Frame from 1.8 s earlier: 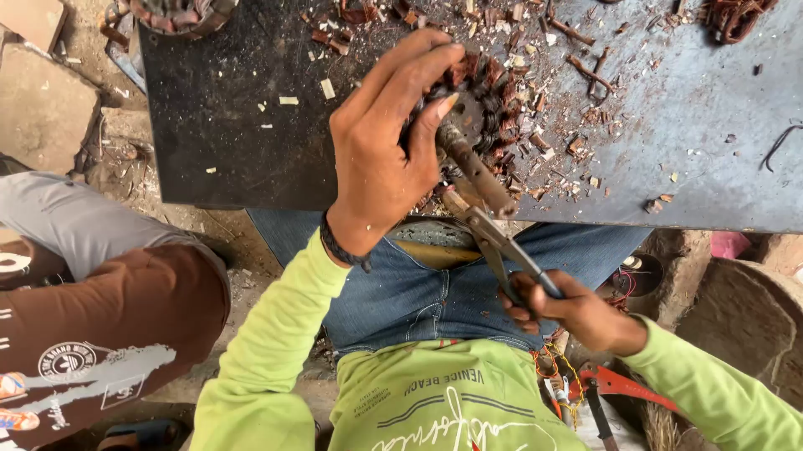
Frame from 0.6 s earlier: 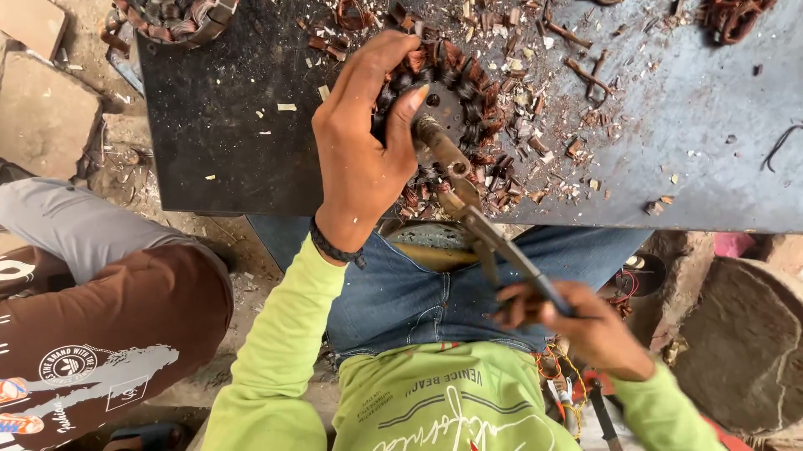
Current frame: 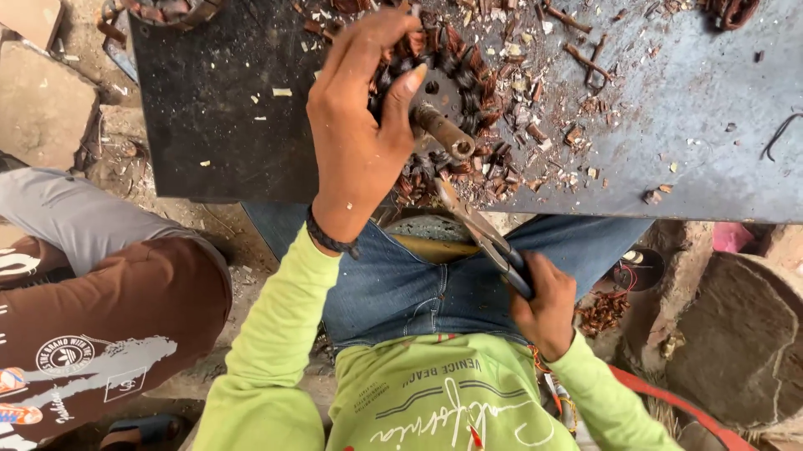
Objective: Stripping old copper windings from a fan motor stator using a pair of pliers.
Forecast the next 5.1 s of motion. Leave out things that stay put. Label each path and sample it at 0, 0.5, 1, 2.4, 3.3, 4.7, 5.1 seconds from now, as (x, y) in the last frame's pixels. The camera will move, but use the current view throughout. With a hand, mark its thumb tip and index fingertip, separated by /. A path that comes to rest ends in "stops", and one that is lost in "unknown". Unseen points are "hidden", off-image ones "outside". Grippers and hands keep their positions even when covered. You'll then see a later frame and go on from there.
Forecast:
fan motor stator with copper windings and shaft: (429, 100) (425, 95) (419, 39) (456, 56) (434, 68) (443, 72) (443, 72)
long metal cutting pliers with dark handles: (482, 232) (568, 199) (564, 174) (460, 215) (459, 197) (460, 212) (457, 208)
left hand: (418, 63)/(405, 30) (398, 84)/(376, 38) (422, 99)/(446, 86) (446, 72)/outside (426, 76)/(400, 25) (479, 314)/(478, 276) (475, 319)/(476, 282)
right hand: (514, 278)/(520, 268) (528, 283)/(512, 274) (507, 265)/(502, 236) (474, 306)/(449, 268) (475, 249)/(466, 276) (466, 280)/(479, 287) (462, 272)/(466, 275)

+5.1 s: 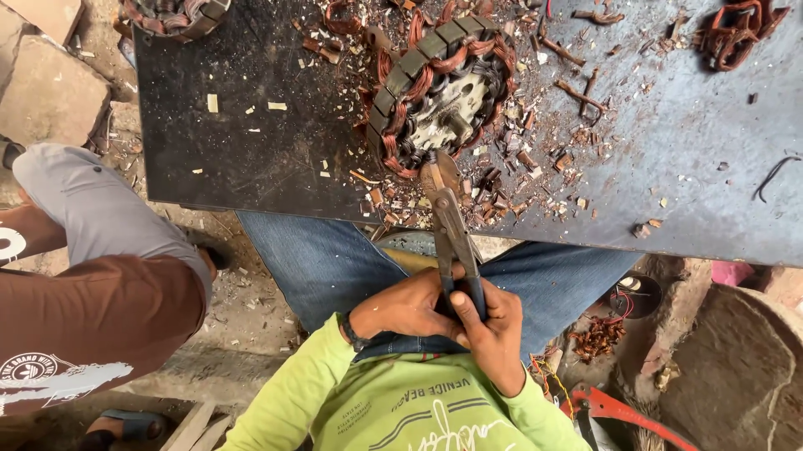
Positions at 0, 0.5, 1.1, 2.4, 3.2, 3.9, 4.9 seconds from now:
fan motor stator with copper windings and shaft: (439, 95) (439, 95) (441, 90) (419, 110) (426, 119) (423, 118) (435, 124)
left hand: (464, 342)/(468, 305) (439, 353)/(421, 294) (425, 75)/(417, 62) (386, 134)/(376, 110) (398, 146)/(386, 115) (395, 149)/(390, 103) (408, 153)/(390, 119)
right hand: (453, 293)/(457, 297) (477, 305)/(446, 307) (473, 302)/(434, 296) (453, 280)/(456, 304) (441, 324)/(443, 324) (484, 285)/(466, 293) (452, 314)/(439, 318)

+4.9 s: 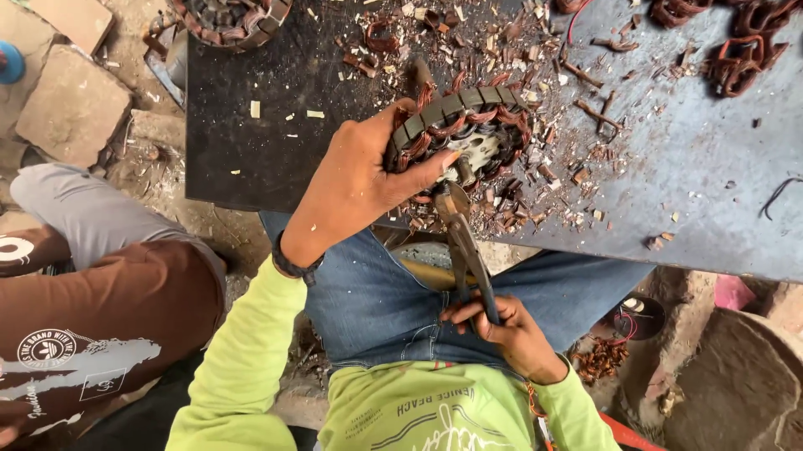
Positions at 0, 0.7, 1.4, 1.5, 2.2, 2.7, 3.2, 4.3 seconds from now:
fan motor stator with copper windings and shaft: (459, 140) (452, 143) (445, 150) (447, 148) (451, 143) (452, 141) (451, 135) (446, 134)
long metal cutting pliers with dark handles: (464, 248) (480, 242) (462, 255) (461, 253) (460, 251) (473, 241) (466, 250) (460, 245)
left hand: (449, 164)/(430, 133) (440, 168)/(424, 125) (434, 170)/(421, 131) (436, 168)/(423, 131) (440, 166)/(425, 129) (436, 164)/(428, 121) (442, 152)/(425, 120) (444, 148)/(423, 120)
right hand: (470, 321)/(457, 325) (501, 299)/(493, 286) (465, 299)/(465, 306) (454, 309)/(467, 296) (473, 316)/(447, 304) (506, 291)/(485, 302) (467, 287)/(475, 298) (460, 320)/(443, 298)

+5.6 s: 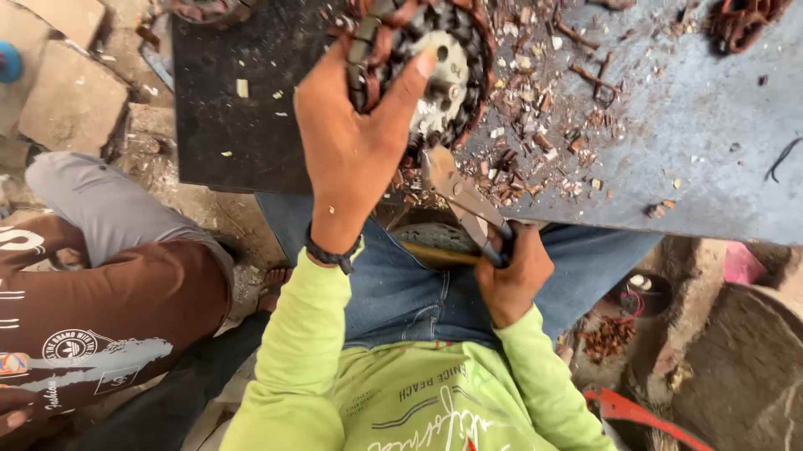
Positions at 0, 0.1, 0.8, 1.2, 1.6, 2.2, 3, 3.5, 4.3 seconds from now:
fan motor stator with copper windings and shaft: (420, 73) (424, 71) (431, 105) (425, 96) (437, 98) (440, 78) (439, 68) (456, 50) (456, 50)
long metal cutting pliers with dark handles: (467, 204) (469, 208) (452, 236) (471, 237) (480, 226) (472, 217) (465, 217) (481, 221) (475, 211)
left hand: (418, 61)/(395, 41) (426, 62)/(405, 50) (436, 122)/(409, 85) (441, 111)/(411, 96) (449, 109)/(414, 87) (460, 96)/(420, 72) (464, 89)/(421, 79) (416, 159)/(366, 130) (481, 308)/(489, 293)
right hand: (497, 236)/(506, 222) (490, 250)/(511, 225) (463, 296)/(443, 272) (502, 315)/(464, 289) (519, 304)/(482, 282) (493, 275)/(471, 281) (433, 278)/(468, 288) (467, 310)/(472, 265) (465, 285)/(474, 267)

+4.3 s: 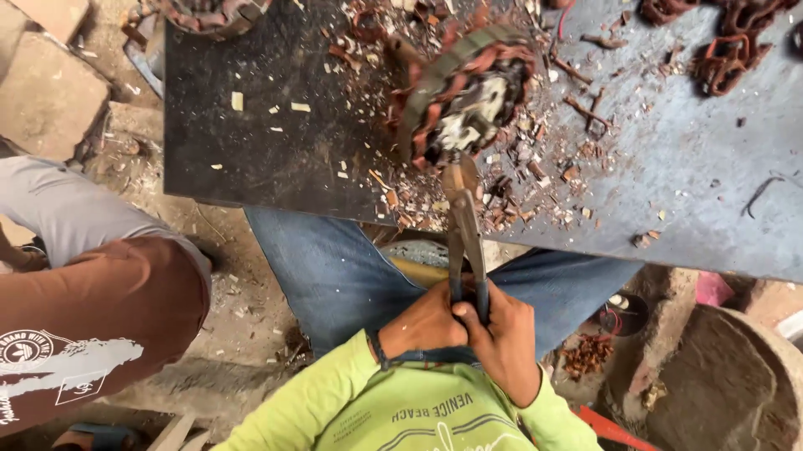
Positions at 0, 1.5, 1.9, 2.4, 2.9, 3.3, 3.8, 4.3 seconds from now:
fan motor stator with copper windings and shaft: (467, 98) (467, 98) (487, 77) (451, 93) (439, 94) (431, 102) (440, 95) (439, 110)
long metal cutting pliers with dark handles: (465, 234) (440, 219) (443, 224) (455, 227) (454, 226) (460, 229) (460, 225) (451, 245)
left hand: (470, 329)/(477, 314) (401, 348)/(355, 312) (491, 87)/(458, 37) (450, 104)/(441, 81) (427, 108)/(426, 84) (419, 116)/(419, 81) (437, 120)/(419, 75) (439, 122)/(416, 78)
right hand: (455, 306)/(464, 289) (452, 298)/(420, 289) (462, 295)/(423, 277) (488, 301)/(450, 287) (490, 287)/(452, 269) (494, 293)/(465, 273) (485, 286)/(478, 298) (446, 288)/(452, 311)

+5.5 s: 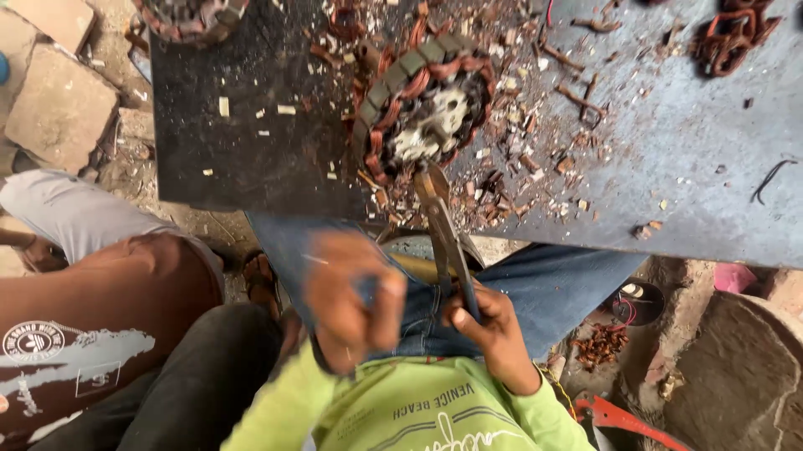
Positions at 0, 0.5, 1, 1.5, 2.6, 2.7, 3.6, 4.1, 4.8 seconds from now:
fan motor stator with copper windings and shaft: (424, 110) (424, 110) (424, 110) (427, 100) (417, 98) (413, 98) (423, 103) (423, 103) (432, 91)
left hand: (404, 267)/(383, 255) (461, 331)/(466, 318) (409, 309)/(371, 295) (428, 124)/(399, 116) (421, 114)/(390, 82) (411, 121)/(373, 97) (445, 335)/(456, 317) (454, 349)/(445, 336) (437, 102)/(380, 104)
right hand: (448, 314)/(454, 318) (451, 303)/(457, 302) (456, 303)/(428, 300) (483, 289)/(460, 287) (431, 306)/(449, 292) (436, 319)/(459, 301) (432, 306)/(453, 301) (430, 309)/(444, 310) (465, 289)/(444, 293)

